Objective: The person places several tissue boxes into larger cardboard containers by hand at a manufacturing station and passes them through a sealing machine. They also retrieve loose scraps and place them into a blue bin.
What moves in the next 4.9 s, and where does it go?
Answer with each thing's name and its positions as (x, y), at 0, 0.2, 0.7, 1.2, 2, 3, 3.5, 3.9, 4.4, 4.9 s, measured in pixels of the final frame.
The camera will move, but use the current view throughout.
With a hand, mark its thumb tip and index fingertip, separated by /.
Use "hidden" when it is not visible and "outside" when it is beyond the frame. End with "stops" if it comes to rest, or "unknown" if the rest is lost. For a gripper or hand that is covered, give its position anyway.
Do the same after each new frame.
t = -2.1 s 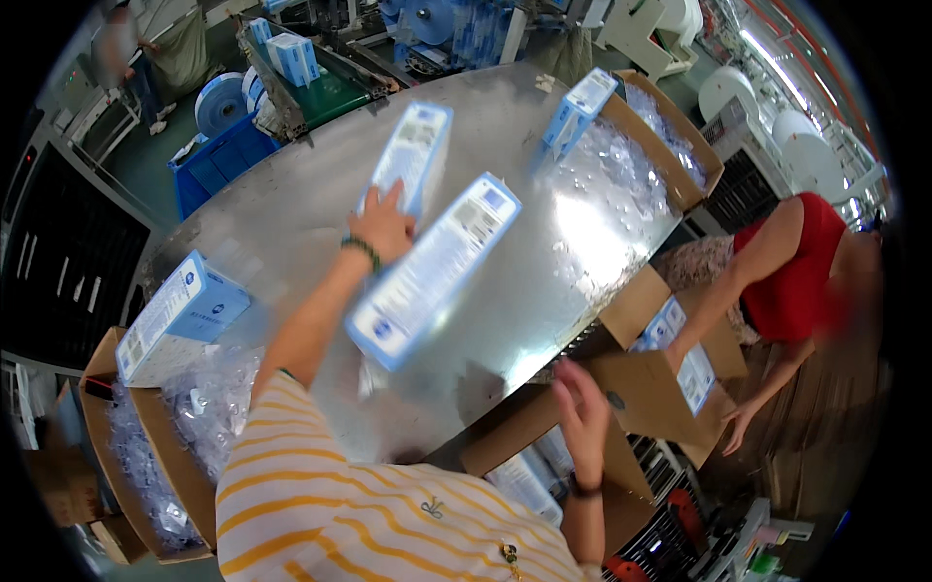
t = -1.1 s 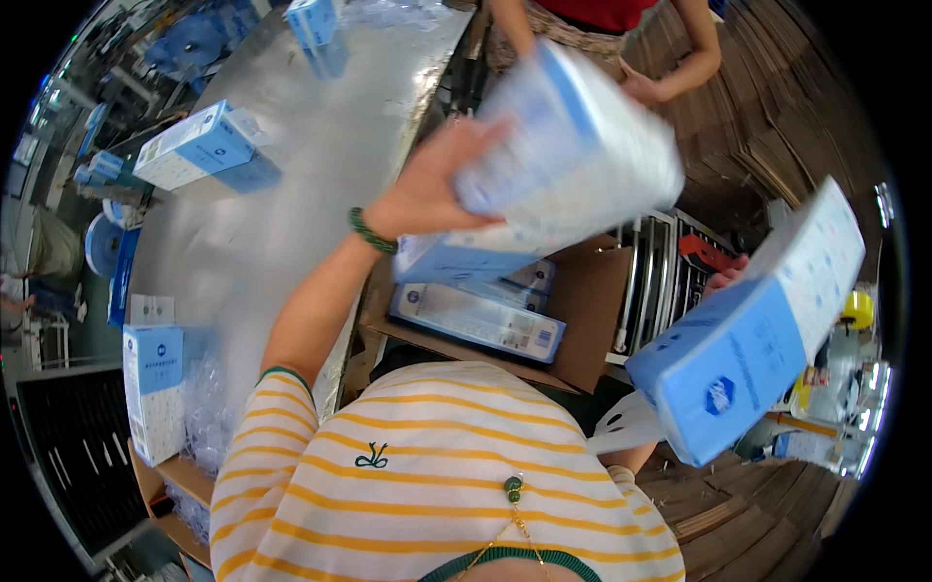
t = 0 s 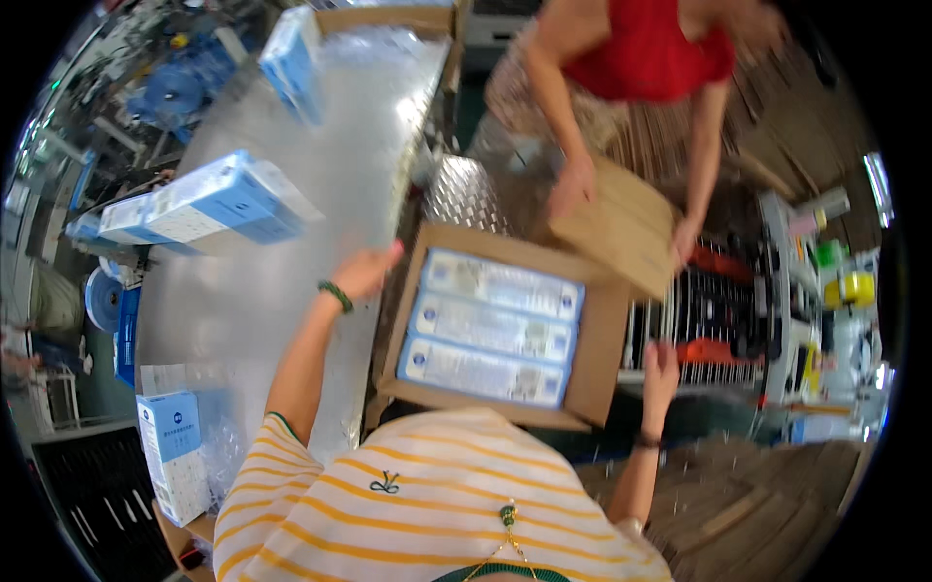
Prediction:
brown cardboard carton: (502, 327) (502, 323) (500, 327) (507, 322) (701, 289) (750, 322) (750, 322) hidden hidden hidden
brown cardboard carton: hidden hidden hidden hidden hidden hidden hidden (752, 424) (584, 281) (592, 262)
left hand: (421, 250)/(411, 282) (522, 317)/(493, 330) (475, 351)/(480, 318) (450, 311)/(441, 290) (647, 272)/(634, 248) (494, 328)/(482, 326) (650, 331)/(653, 324) (683, 337)/(719, 250) (550, 251)/(547, 220) (594, 269)/(563, 242)
right hand: (638, 355)/(649, 342) (535, 421)/(539, 375) (591, 322)/(596, 317) (592, 300)/(589, 303) (688, 276)/(704, 267) unknown

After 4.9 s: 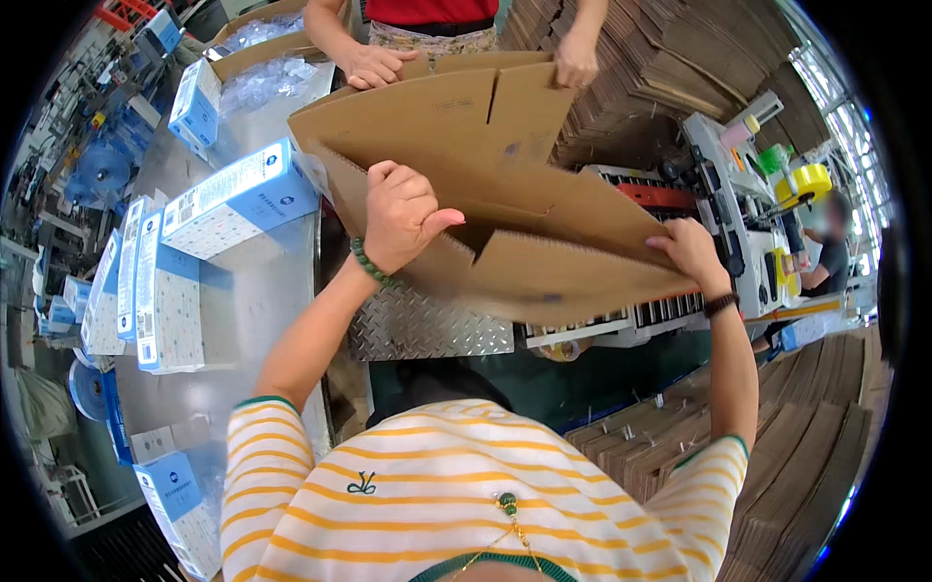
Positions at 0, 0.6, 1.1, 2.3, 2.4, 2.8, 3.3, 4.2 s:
blue and white tissue box: (240, 201) (240, 201) (240, 201) (240, 201) (240, 201) (269, 189) (495, 123) hidden
blue and white tissue box: (167, 291) (167, 291) (167, 291) (167, 291) (167, 291) (183, 305) (206, 317) (369, 350)
brown cardboard carton: (488, 226) (480, 292) (398, 265) (402, 322) (427, 312) (384, 315) stops
left hand: (464, 231)/(427, 217) (513, 283)/(487, 266) (313, 259)/(309, 228) (293, 324)/(297, 314) (249, 306)/(243, 299) (207, 306)/(173, 284) (173, 289)/(140, 257) (405, 306)/(408, 282)
right hand: (650, 242)/(667, 243) (546, 362)/(544, 300) (555, 312)/(546, 313) (567, 282)/(570, 273) (538, 256)/(550, 236) (277, 203)/(237, 165) (562, 100)/(577, 84) (444, 318)/(425, 291)

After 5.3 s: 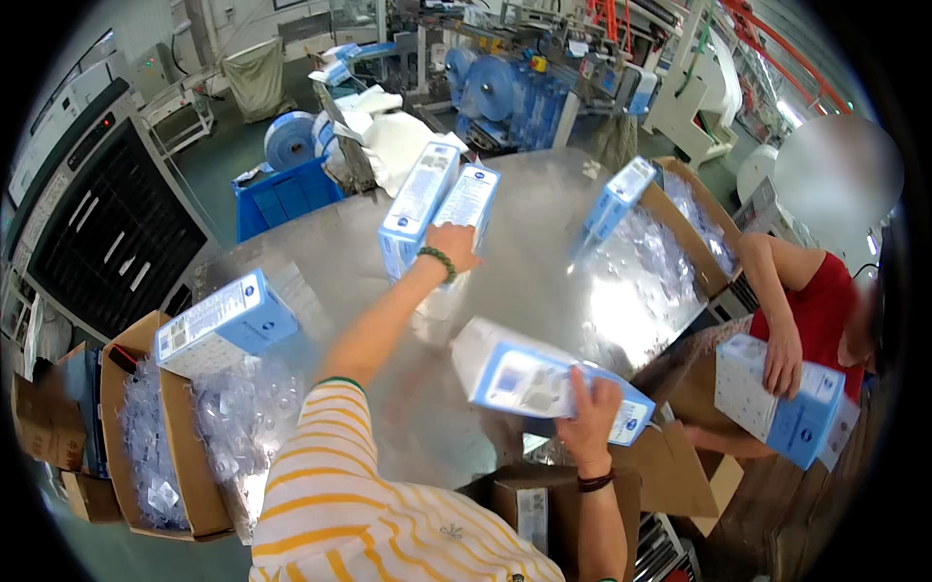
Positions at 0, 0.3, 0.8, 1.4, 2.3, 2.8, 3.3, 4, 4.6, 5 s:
blue and white tissue box: (553, 386) (729, 415) outside (593, 542) hidden hidden hidden hidden hidden hidden
blue and white tissue box: (463, 215) (475, 246) (692, 492) (543, 577) hidden hidden hidden hidden hidden hidden
left hand: (483, 257)/(470, 234) (475, 266)/(456, 215) (612, 430)/(643, 351) outside/(577, 567) outside/(169, 578) (85, 523)/(85, 523) (60, 388)/(59, 384) (127, 173)/(130, 169) (187, 136)/(190, 136) (245, 88)/(249, 87)
right hand: (560, 407)/(565, 369) (691, 483)/(724, 473) outside (586, 535)/(629, 515) (195, 448)/(195, 428) (73, 422)/(73, 419) (80, 374)/(82, 373) (148, 183)/(151, 183) (197, 119)/(201, 120) (213, 125)/(217, 127)

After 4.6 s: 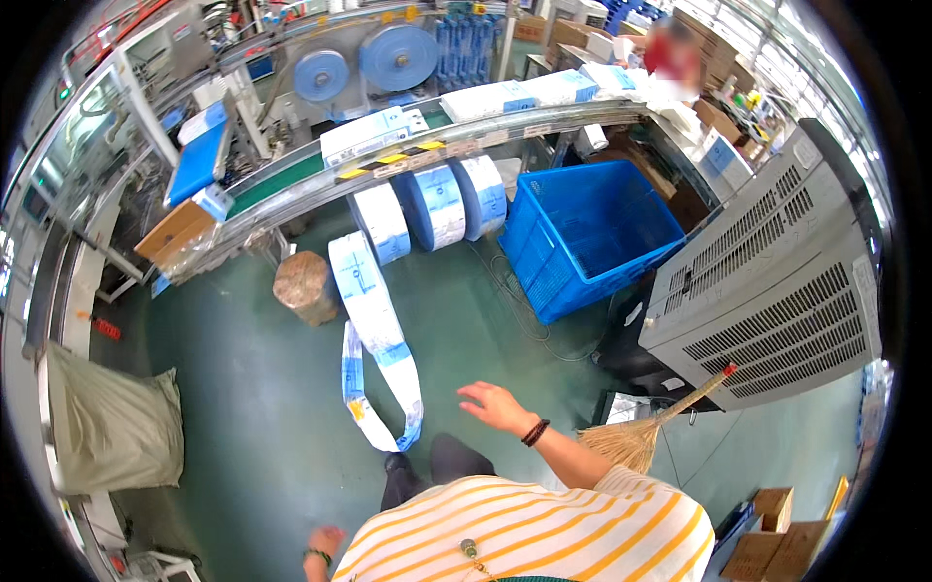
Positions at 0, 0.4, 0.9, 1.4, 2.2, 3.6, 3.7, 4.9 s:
bunch of white tissue scraps: (670, 105) (670, 105) (670, 105) (670, 105) (633, 131) (646, 202) (604, 264) (592, 237)
left hand: (341, 530)/(333, 526) (358, 279)/(354, 272) (386, 320)/(382, 320) (488, 242)/(489, 239) (522, 276)/(513, 283) (526, 289)/(511, 296) (539, 288)/(526, 290) (436, 302)/(432, 305)
right hand: (462, 412)/(459, 399) (512, 333)/(511, 327) (556, 278)/(555, 276) (610, 256)/(610, 252) (639, 116)/(651, 119) (636, 202)/(639, 203) (587, 251)/(587, 254) (608, 328)/(608, 329)

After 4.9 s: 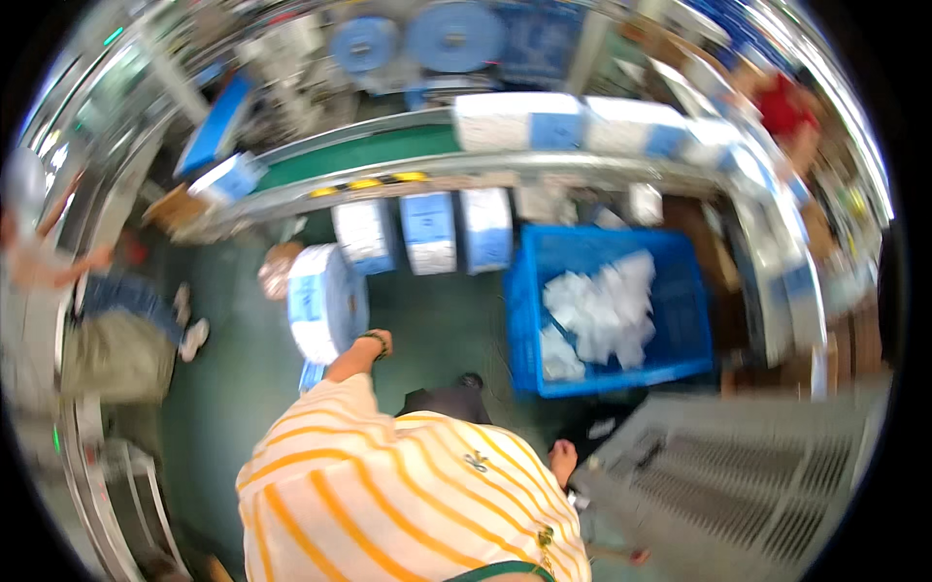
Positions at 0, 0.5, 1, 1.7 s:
left hand: (380, 353)/(379, 352) (452, 447)/(457, 437) (626, 475)/(628, 459) (653, 479)/(651, 444)
right hand: (555, 443)/(556, 442) (437, 542)/(437, 542) outside outside

